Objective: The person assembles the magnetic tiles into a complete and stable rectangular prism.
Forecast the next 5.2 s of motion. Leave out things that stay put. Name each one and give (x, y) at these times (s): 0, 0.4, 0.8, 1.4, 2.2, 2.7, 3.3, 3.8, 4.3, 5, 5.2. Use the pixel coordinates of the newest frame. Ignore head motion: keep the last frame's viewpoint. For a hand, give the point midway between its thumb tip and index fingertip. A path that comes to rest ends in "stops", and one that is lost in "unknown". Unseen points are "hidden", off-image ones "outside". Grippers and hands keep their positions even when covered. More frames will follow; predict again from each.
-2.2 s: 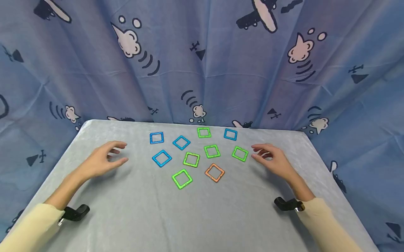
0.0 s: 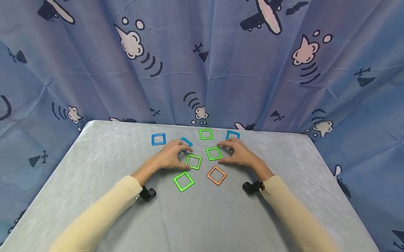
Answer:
left hand: (198, 160) (198, 162) (198, 161) (198, 158) (201, 156) (201, 156) (190, 156) (178, 157) (170, 160) stops

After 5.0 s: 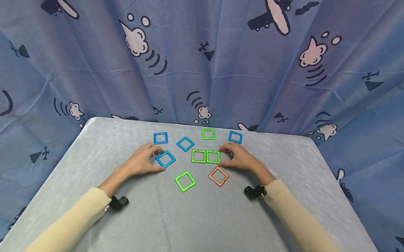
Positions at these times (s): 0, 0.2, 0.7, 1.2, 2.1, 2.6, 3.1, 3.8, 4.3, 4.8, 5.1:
blue square magnetic tile: (165, 159) (165, 159) (166, 158) (167, 157) (184, 150) (192, 150) stops
left hand: (172, 160) (173, 160) (172, 159) (174, 157) (190, 152) (199, 152) stops
right hand: (225, 158) (224, 158) (225, 157) (225, 157) (224, 158) (225, 158) (225, 158) (230, 156) (237, 156) (241, 160) (242, 160)

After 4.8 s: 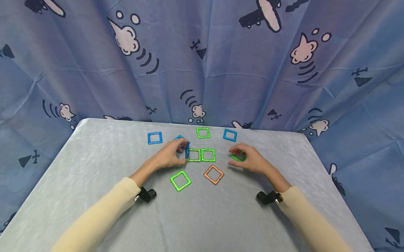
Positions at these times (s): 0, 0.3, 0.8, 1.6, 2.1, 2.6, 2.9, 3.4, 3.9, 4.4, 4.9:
green square magnetic tile: (239, 156) (239, 156) (239, 156) (239, 156) (239, 156) (240, 155) (240, 155) (239, 154) (232, 152) (225, 151) (217, 151)
right hand: (235, 158) (237, 158) (237, 159) (249, 157) (248, 156) (248, 156) (247, 156) (246, 155) (239, 153) (232, 152) (225, 152)

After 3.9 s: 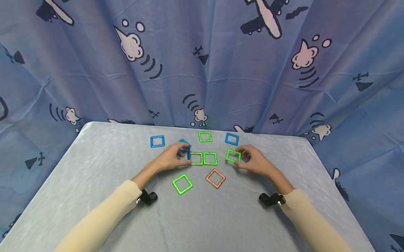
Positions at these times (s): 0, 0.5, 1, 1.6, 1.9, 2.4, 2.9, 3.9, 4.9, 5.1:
green square magnetic tile: (234, 156) (227, 155) (219, 155) (213, 157) (211, 157) (208, 156) (207, 155) (205, 160) (197, 161) (197, 161)
right hand: (241, 157) (234, 156) (226, 156) (221, 157) (218, 156) (216, 154) (218, 153) (218, 156) (209, 158) (209, 158)

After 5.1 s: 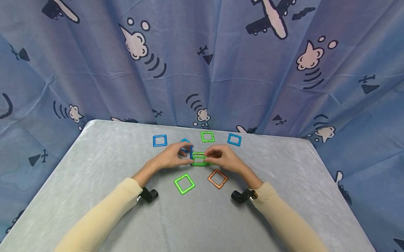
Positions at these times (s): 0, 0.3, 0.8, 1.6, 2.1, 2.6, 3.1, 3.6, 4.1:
orange square magnetic tile: (218, 178) (218, 178) (218, 178) (218, 178) (218, 178) (217, 178) (219, 178) (224, 166) (221, 164)
right hand: (211, 159) (211, 159) (223, 158) (233, 172) (229, 178) (226, 181) (226, 181) (233, 168) (231, 162)

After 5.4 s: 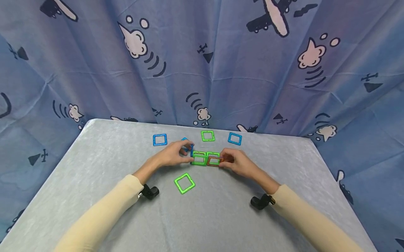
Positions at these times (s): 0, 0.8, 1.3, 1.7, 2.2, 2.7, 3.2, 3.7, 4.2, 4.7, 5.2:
green square magnetic tile: (213, 158) (213, 158) (213, 163) (212, 168) (211, 171) (210, 172) (207, 175) (203, 177) stops
blue square magnetic tile: (192, 152) (192, 152) (192, 151) (194, 149) (197, 149) (198, 150) (200, 151) (204, 151) stops
orange square magnetic tile: (213, 162) (214, 162) (211, 168) (206, 172) (204, 172) (204, 172) (200, 174) (195, 172) stops
right hand: (226, 163) (228, 164) (235, 166) (239, 168) (229, 168) (225, 169) (223, 171) (220, 173) (218, 173) (219, 175) (228, 168)

